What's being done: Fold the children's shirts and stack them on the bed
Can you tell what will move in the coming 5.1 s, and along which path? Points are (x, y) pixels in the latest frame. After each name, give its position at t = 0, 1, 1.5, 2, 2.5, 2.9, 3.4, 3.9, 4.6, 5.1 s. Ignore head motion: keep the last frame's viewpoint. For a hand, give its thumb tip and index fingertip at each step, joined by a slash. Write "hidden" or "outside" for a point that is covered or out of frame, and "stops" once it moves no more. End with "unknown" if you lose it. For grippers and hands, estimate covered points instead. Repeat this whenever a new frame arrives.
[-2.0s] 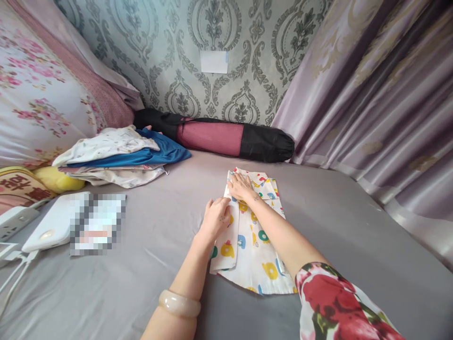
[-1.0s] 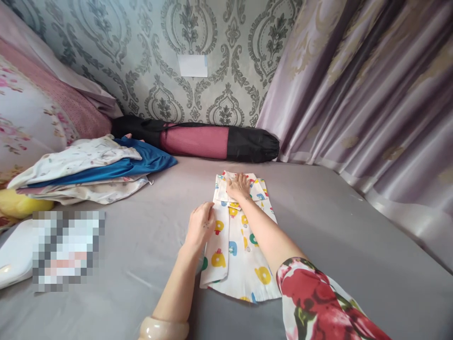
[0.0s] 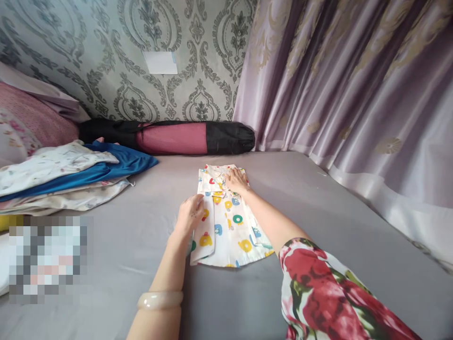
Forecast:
white children's shirt with colorful letter print: (226, 213) (232, 217) (230, 215) (229, 203) stops
left hand: (201, 202)/(205, 199) (213, 264)/(209, 245) (193, 257)/(209, 251) (201, 228)/(198, 234) (200, 220)/(197, 217) (212, 222)/(210, 207) (223, 225)/(222, 209) (222, 225)/(219, 209) (209, 222)/(207, 208) (213, 222)/(208, 207)
right hand: (226, 175)/(230, 170) (269, 254)/(259, 250) (276, 244)/(257, 243) (265, 222)/(267, 230) (262, 217)/(261, 220) (250, 220)/(245, 207) (231, 232)/(223, 215) (237, 227)/(228, 212) (249, 220)/(244, 204) (247, 219)/(242, 203)

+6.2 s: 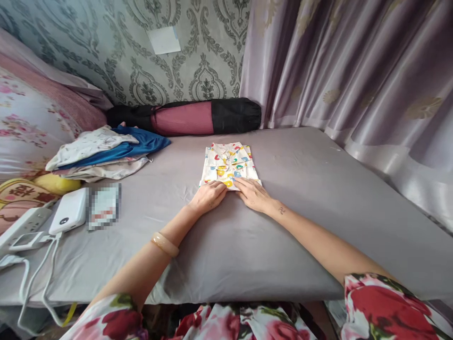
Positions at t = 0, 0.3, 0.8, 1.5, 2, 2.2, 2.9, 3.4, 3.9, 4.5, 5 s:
white children's shirt with colorful letter print: (229, 167) (230, 168) (231, 174) (234, 201) (234, 184) stops
left hand: (227, 191)/(225, 192) (212, 191)/(220, 187) (199, 197)/(214, 190) (197, 222)/(201, 219) (204, 173)/(208, 175) (207, 176)/(207, 178) (206, 176)/(205, 178) (206, 175)/(204, 178) (208, 198)/(201, 193) (206, 201)/(201, 195) (236, 201)/(233, 180)
right hand: (239, 192)/(231, 184) (256, 186)/(241, 180) (264, 193)/(245, 186) (277, 217)/(262, 217) (259, 171)/(258, 176) (257, 172)/(257, 175) (257, 173)/(258, 175) (257, 171)/(260, 172) (260, 184)/(263, 181) (259, 185)/(262, 185) (235, 191)/(228, 178)

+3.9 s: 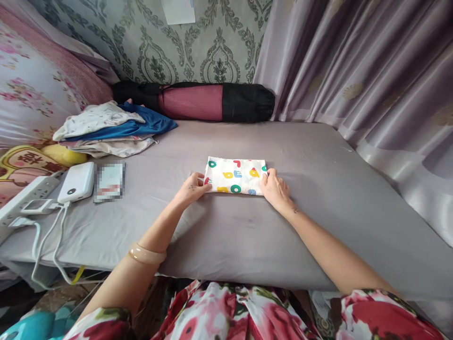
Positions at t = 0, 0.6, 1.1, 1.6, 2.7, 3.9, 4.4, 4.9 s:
left hand: (213, 185)/(206, 179) (210, 188)/(205, 181) (241, 191)/(239, 170) (233, 185)/(235, 173) (233, 170)/(235, 161) (232, 172)/(233, 164) (232, 168)/(229, 159) (231, 168)/(228, 159)
right hand: (265, 177)/(269, 174) (264, 178)/(267, 178) (240, 181)/(234, 167) (239, 183)/(236, 168) (240, 170)/(239, 159) (236, 174)/(234, 163) (237, 171)/(234, 160) (238, 170)/(237, 160)

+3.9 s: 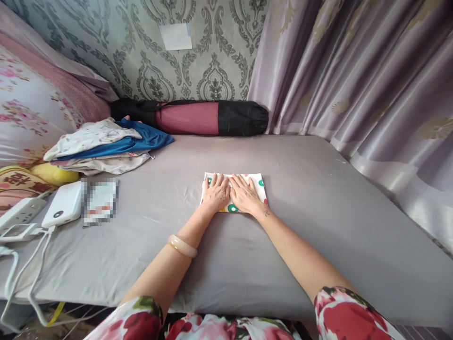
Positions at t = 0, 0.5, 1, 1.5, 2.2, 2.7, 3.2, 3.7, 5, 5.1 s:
left hand: (229, 187)/(229, 179) (228, 183)/(226, 174) (227, 183)/(224, 174) (225, 183)/(220, 174) (221, 183)/(215, 175) (228, 192)/(224, 181) (223, 181)/(224, 183) (224, 182)/(227, 178) (223, 182)/(219, 175) (223, 182)/(218, 175)
right hand: (233, 190)/(230, 178) (233, 187)/(231, 175) (234, 186)/(233, 174) (239, 184)/(242, 173) (247, 183)/(253, 175) (242, 190)/(245, 177) (230, 191)/(233, 177) (230, 188)/(233, 176) (245, 184)/(249, 175) (245, 184)/(249, 175)

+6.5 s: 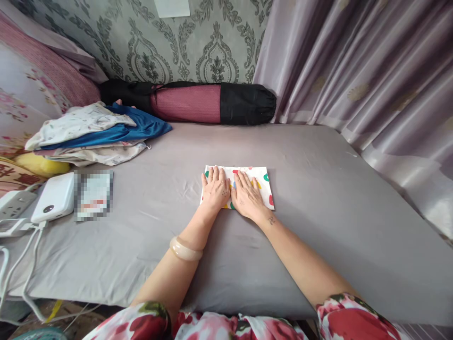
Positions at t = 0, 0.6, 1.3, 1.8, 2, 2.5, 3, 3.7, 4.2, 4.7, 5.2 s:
white children's shirt with colorful letter print: (236, 188) (236, 188) (236, 187) (238, 185) (241, 163) (239, 172) (238, 181) stops
left hand: (228, 179)/(222, 169) (231, 175)/(225, 166) (219, 173)/(218, 171) (219, 164)/(220, 158) (219, 144)/(224, 141) (210, 176)/(224, 174) (209, 196)/(224, 195) (237, 178)/(234, 168) (237, 179)/(236, 169) (236, 176)/(235, 166) (234, 177)/(232, 167)
right hand: (234, 187)/(235, 173) (242, 179)/(249, 168) (251, 172)/(249, 168) (257, 167)/(254, 162) (262, 148)/(255, 147) (263, 179)/(251, 179) (262, 196)/(249, 197) (240, 181)/(238, 168) (240, 181)/(237, 169) (241, 177)/(240, 166) unknown

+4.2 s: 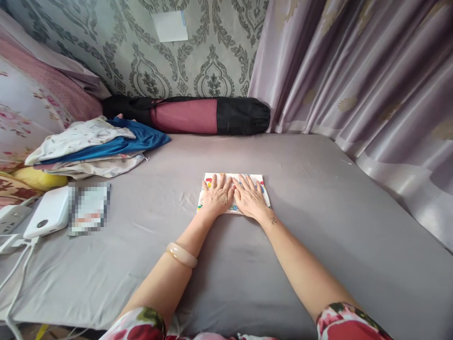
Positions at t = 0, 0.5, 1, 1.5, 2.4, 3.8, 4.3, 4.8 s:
left hand: (233, 190)/(232, 179) (232, 186)/(231, 176) (230, 187)/(229, 177) (232, 186)/(233, 177) (226, 184)/(219, 174) (217, 183)/(220, 178) (201, 177)/(206, 171) (196, 178)/(200, 170)

